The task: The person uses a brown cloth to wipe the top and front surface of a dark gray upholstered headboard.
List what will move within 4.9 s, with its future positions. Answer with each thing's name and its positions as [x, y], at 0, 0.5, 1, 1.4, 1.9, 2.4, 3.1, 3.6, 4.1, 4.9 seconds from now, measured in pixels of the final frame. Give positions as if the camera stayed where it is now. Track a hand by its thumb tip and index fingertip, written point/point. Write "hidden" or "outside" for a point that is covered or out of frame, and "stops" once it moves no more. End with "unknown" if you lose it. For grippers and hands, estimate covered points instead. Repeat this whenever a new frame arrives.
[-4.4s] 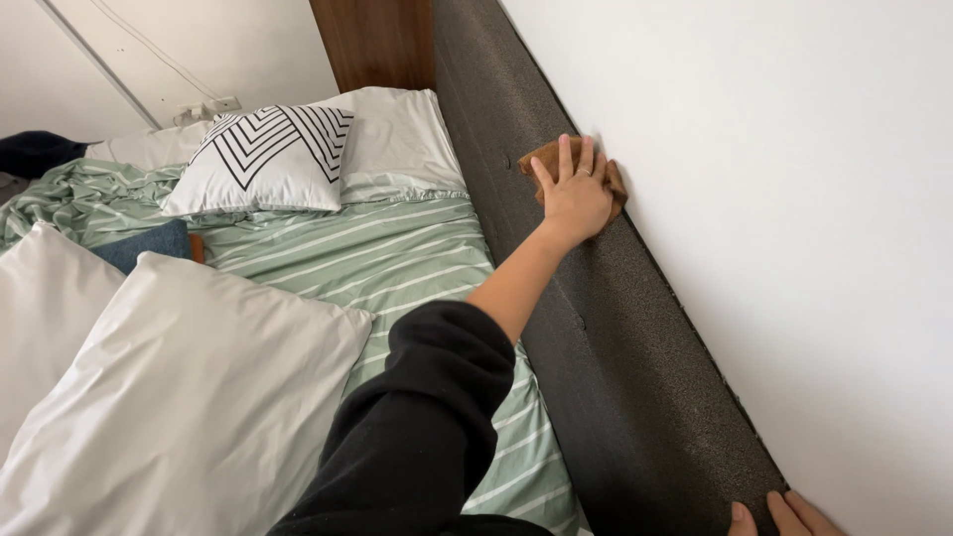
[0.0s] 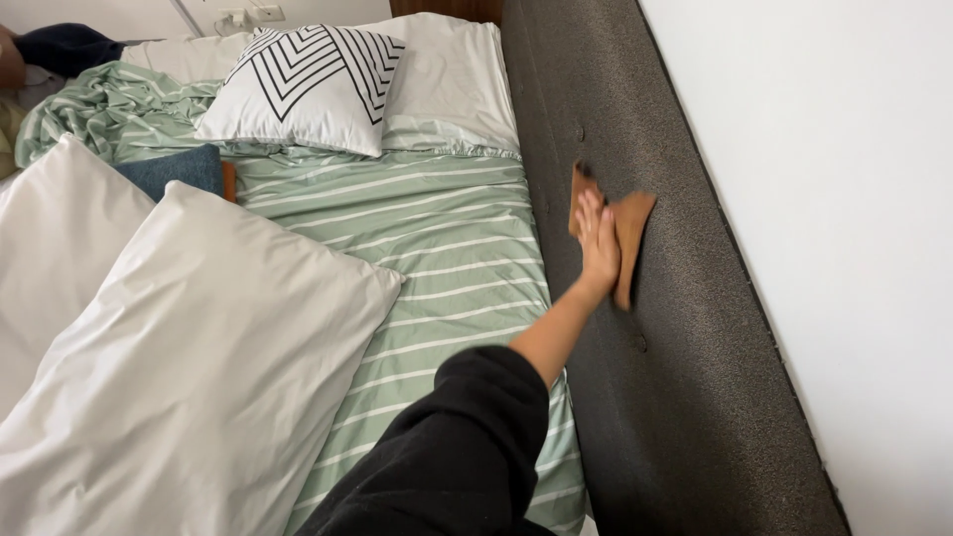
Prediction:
brown cleaning cloth: [614, 231] [616, 316] [789, 385] [801, 418] [777, 360] outside [681, 506] outside [751, 417] outside
left hand: [607, 212]/[587, 191] [613, 304]/[605, 275] [935, 418]/[853, 313] [724, 206]/[713, 164] [717, 216]/[715, 179] [709, 219]/[726, 197] [713, 218]/[731, 199] [703, 220]/[725, 203] [700, 216]/[723, 201] [695, 221]/[719, 204]

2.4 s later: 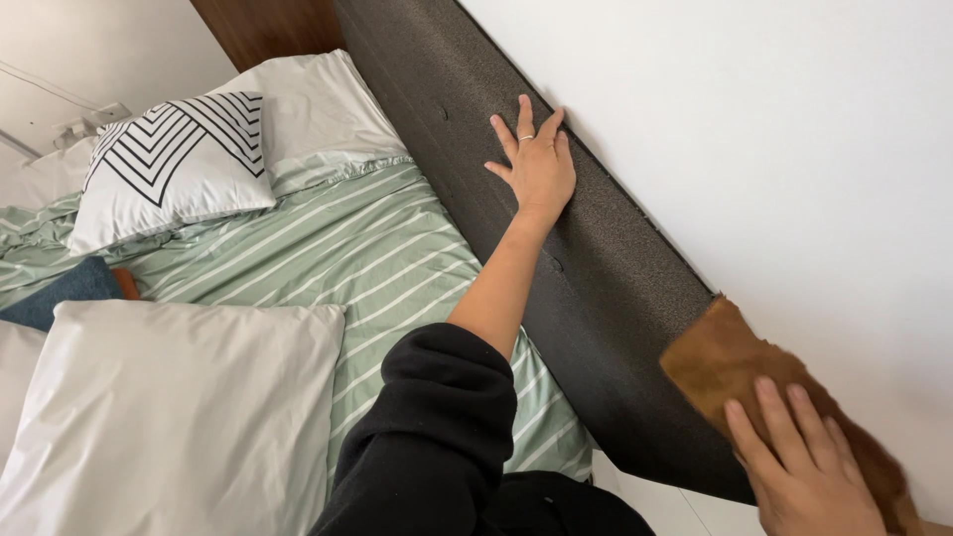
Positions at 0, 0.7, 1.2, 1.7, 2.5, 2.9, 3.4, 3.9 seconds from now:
brown cleaning cloth: [774, 405] [636, 382] [685, 377] [642, 275] [721, 371] [639, 254] [735, 381] [698, 342]
right hand: [749, 453]/[729, 402] [642, 421]/[622, 374] [669, 392]/[640, 344] [642, 311]/[642, 262] [657, 368]/[651, 311] [564, 228]/[571, 184] [716, 416]/[711, 356] [643, 331]/[630, 288]

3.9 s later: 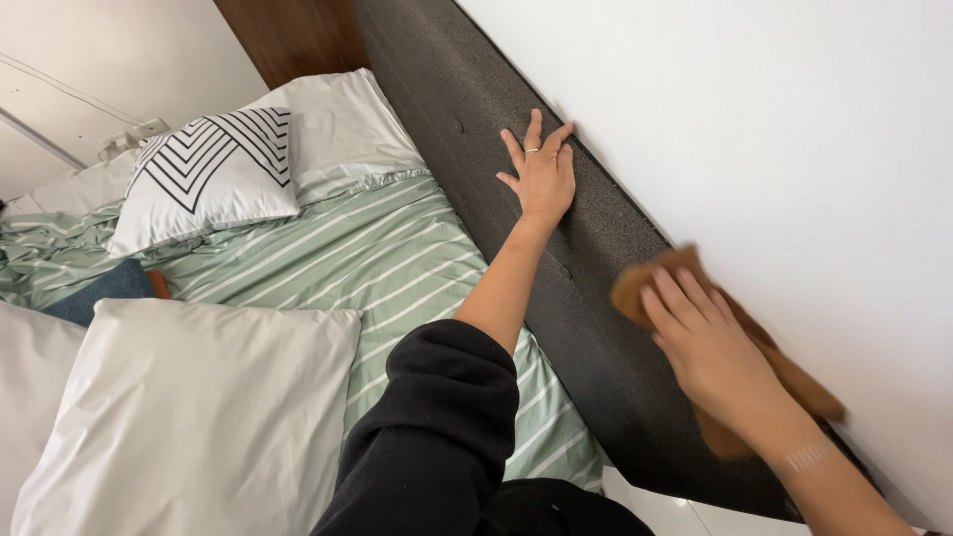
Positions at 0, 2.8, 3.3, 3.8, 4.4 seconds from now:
brown cleaning cloth: [718, 348] [587, 331] [533, 187] [744, 344] [737, 321]
left hand: [564, 148]/[575, 128] [631, 382]/[585, 301] [536, 189]/[524, 167] [737, 384]/[767, 349] [743, 343]/[756, 308]

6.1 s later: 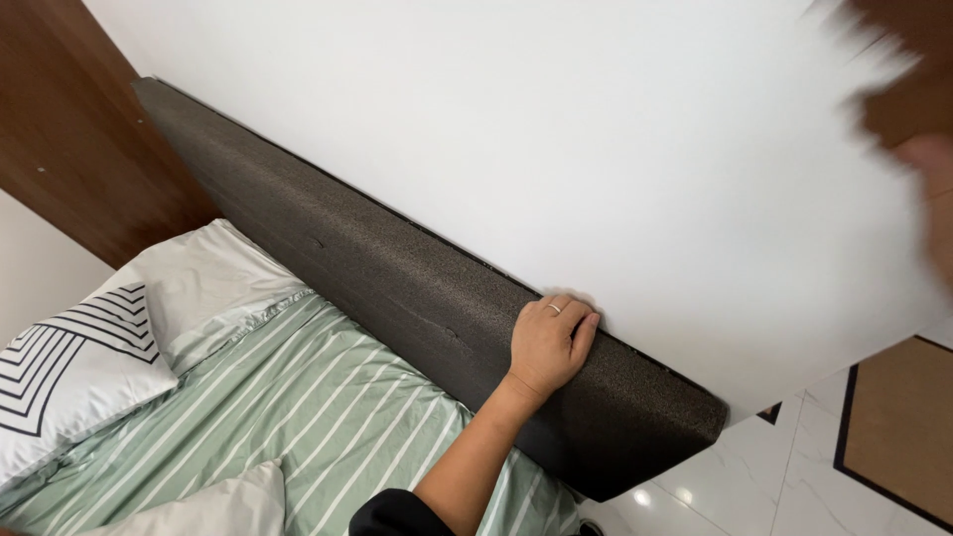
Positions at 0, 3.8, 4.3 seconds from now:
brown cleaning cloth: [908, 74] [750, 338] [657, 308]
right hand: [804, 186]/[786, 142] [768, 387]/[697, 348] [652, 352]/[613, 315]

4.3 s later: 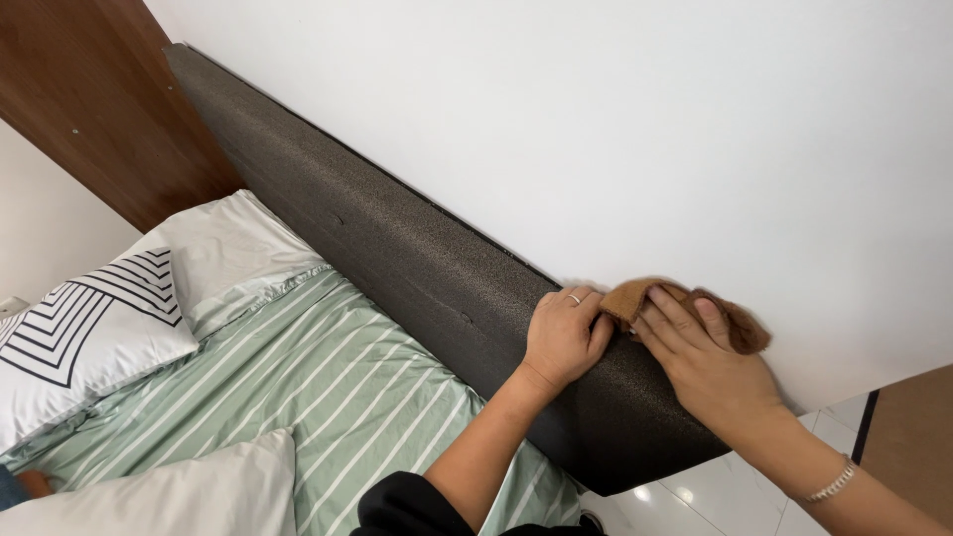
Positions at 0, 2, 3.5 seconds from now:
brown cleaning cloth: [685, 313] [679, 233] [573, 168]
left hand: [607, 314]/[608, 305] [723, 260]/[683, 231] [600, 169]/[576, 161]
right hand: [677, 358]/[639, 317] outside outside/[932, 393]

